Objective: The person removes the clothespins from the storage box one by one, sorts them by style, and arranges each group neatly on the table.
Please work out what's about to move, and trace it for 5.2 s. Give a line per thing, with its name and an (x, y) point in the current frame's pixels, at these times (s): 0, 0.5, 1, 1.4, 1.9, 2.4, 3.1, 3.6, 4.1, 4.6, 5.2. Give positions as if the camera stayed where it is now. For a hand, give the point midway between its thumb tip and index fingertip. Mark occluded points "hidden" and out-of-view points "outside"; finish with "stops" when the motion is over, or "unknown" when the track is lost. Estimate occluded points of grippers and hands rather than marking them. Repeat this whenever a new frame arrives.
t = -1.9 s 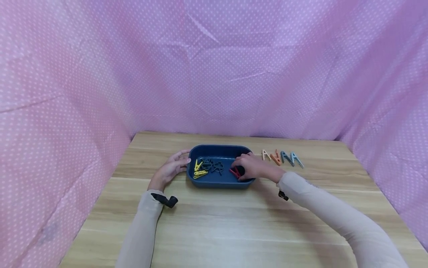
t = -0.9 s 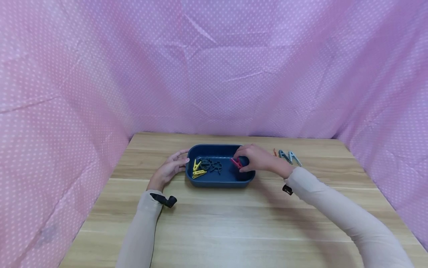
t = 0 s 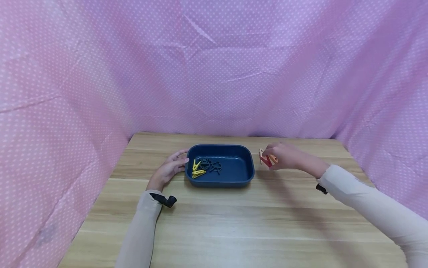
red clothespin: (266, 161) (267, 166) (267, 170) stops
right hand: (266, 165) (267, 171) (265, 175) (265, 174) (264, 174) (264, 166) (230, 159) (206, 170) (196, 172) (194, 172) (197, 177)

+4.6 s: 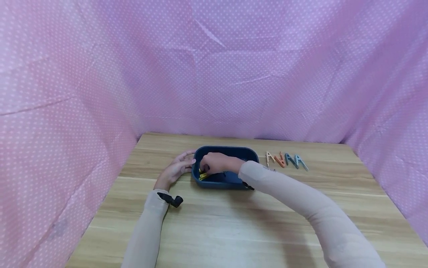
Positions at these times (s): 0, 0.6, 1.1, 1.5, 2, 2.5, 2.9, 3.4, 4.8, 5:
yellow clothespin: (204, 176) (205, 178) (208, 175) (208, 175) (215, 173) (238, 166) (262, 165) (284, 167) (282, 173) (282, 175)
right hand: (201, 174) (204, 178) (209, 176) (211, 176) (220, 173) (244, 169) (269, 169) (290, 174) (286, 180) (286, 183)

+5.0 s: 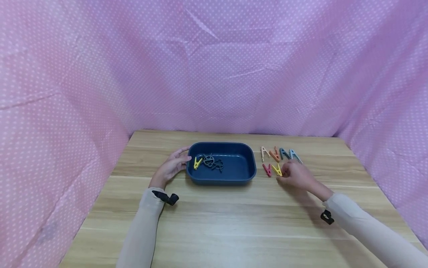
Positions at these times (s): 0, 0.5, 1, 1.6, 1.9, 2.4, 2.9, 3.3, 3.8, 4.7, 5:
right hand: (281, 179) (280, 179) (271, 167) (226, 157) (208, 158) (195, 164) (192, 164) (192, 162) (191, 165) (198, 170) (197, 170)

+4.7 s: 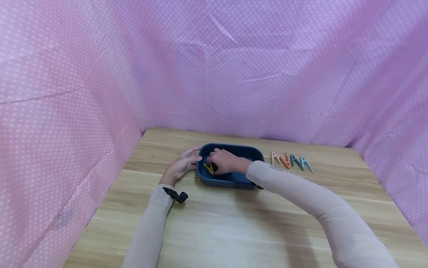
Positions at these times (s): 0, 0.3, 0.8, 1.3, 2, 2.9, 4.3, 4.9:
yellow clothespin: (209, 168) (209, 168) (210, 169) (210, 170) (209, 164) (240, 152) (296, 173) (296, 177)
right hand: (208, 172) (207, 171) (208, 170) (209, 172) (208, 165) (241, 153) (297, 175) (297, 179)

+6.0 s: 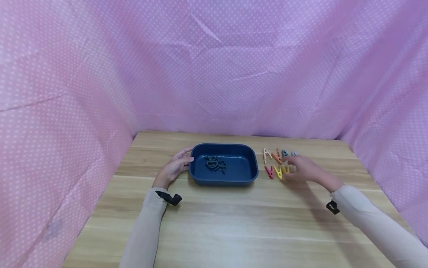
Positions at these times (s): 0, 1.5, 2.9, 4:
dark green cloud-shaped clip: (221, 166) (221, 166) (223, 168) (248, 162)
right hand: (282, 170) (222, 167) (222, 170) (247, 164)

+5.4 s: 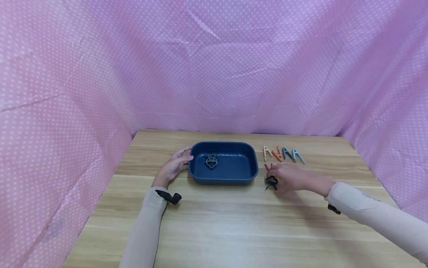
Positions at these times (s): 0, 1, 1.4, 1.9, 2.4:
right hand: (272, 186) (276, 189) (274, 189) (262, 171) (227, 157)

